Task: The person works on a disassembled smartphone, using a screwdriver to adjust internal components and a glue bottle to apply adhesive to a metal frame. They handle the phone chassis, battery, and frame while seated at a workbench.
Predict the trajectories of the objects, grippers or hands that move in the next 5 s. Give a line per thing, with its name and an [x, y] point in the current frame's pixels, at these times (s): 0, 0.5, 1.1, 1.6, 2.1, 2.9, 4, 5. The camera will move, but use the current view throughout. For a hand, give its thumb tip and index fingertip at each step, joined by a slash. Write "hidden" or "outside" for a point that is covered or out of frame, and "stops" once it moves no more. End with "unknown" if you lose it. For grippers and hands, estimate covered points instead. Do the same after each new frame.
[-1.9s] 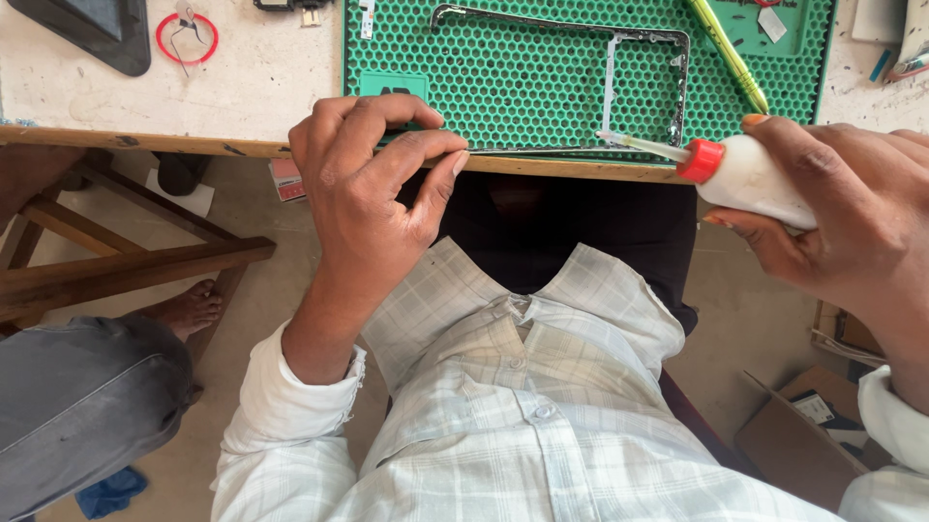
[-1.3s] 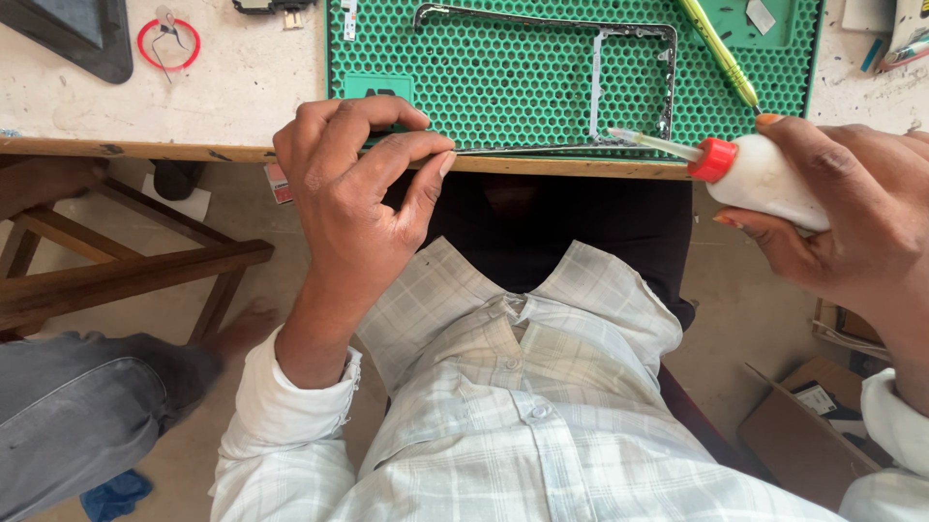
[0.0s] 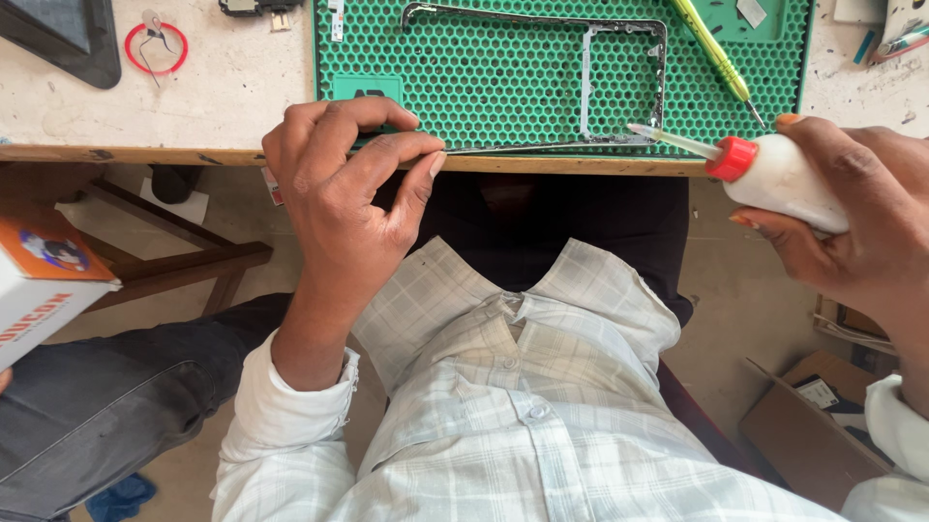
white glue bottle with red cap: [790, 178] [803, 184] [835, 194] [849, 185] outside outside outside outside
metal phone frame: [534, 81] [530, 83] [527, 85] [523, 85] [524, 79] [526, 71] [533, 64] [522, 60]
left hand: [445, 151]/[436, 146] [441, 152]/[431, 147] [437, 154]/[427, 149] [433, 156]/[423, 151] [429, 149]/[421, 141] [453, 150]/[415, 107] [454, 78]/[430, 28] [563, 140]/outside
right hand: [735, 208]/[786, 121] [745, 216]/[803, 131] [776, 222]/[836, 137] [788, 212]/[852, 127] [841, 108]/[917, 42] [789, 29]/outside [870, 6]/outside [656, 125]/[692, 73]

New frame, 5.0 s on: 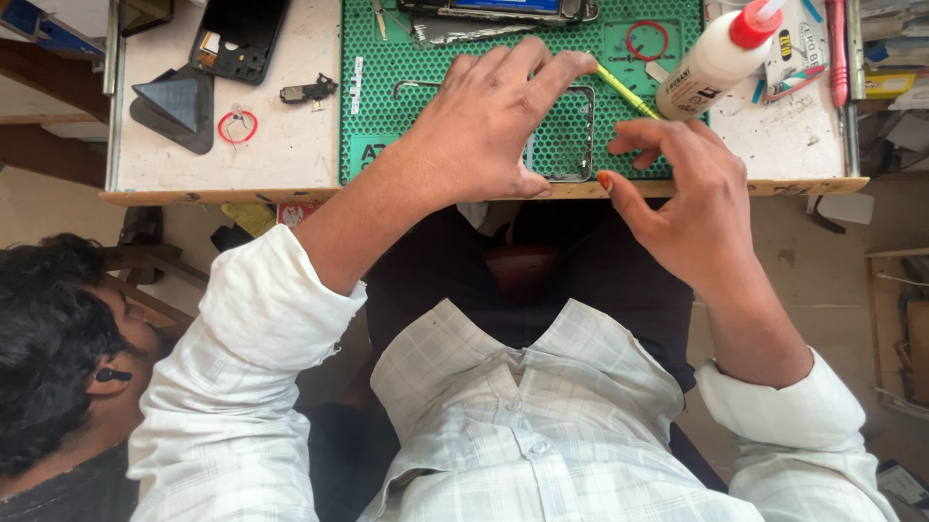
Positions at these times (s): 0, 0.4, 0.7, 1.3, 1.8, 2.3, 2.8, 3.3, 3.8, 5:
metal phone frame: [496, 132] [496, 125] [491, 120] [544, 257] [541, 363] [516, 359] [471, 335] [493, 344] [486, 350] [468, 366]
lime green screwdriver: [626, 93] [626, 93] [626, 93] [626, 93] [626, 93] [626, 93] [626, 93] [626, 93] [624, 95] [566, 332]
left hand: [539, 191]/[588, 56] [543, 184]/[583, 72] [553, 171]/[579, 48] [533, 266]/[525, 143] [540, 369]/[509, 216] [523, 332]/[486, 229] [508, 276]/[479, 226] [524, 268]/[479, 226] [527, 290]/[503, 234] [554, 297]/[538, 248]
right hand: [606, 174]/[623, 133] [611, 147]/[622, 95] [604, 148]/[619, 91] [647, 191]/[620, 176] [630, 244]/[599, 230] [609, 243]/[596, 230] [583, 253]/[574, 239] [636, 125]/[647, 102] [655, 117]/[669, 106] [551, 302]/[570, 284]

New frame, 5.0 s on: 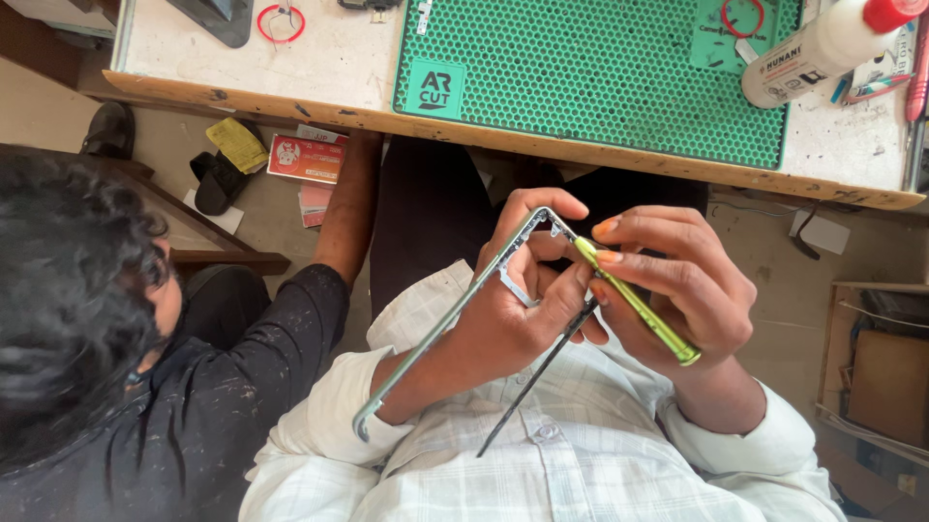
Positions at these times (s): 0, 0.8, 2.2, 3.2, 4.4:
lime green screwdriver: [633, 300] [619, 318] [614, 347] [635, 319] [631, 309]
left hand: [589, 269]/[579, 217] [591, 275]/[583, 238] [611, 294]/[574, 239] [554, 262]/[566, 242] [587, 275]/[584, 241]
right hand: [584, 275]/[612, 257] [572, 293]/[596, 280] [573, 309]/[606, 303] [587, 293]/[616, 282] [578, 278]/[605, 264]

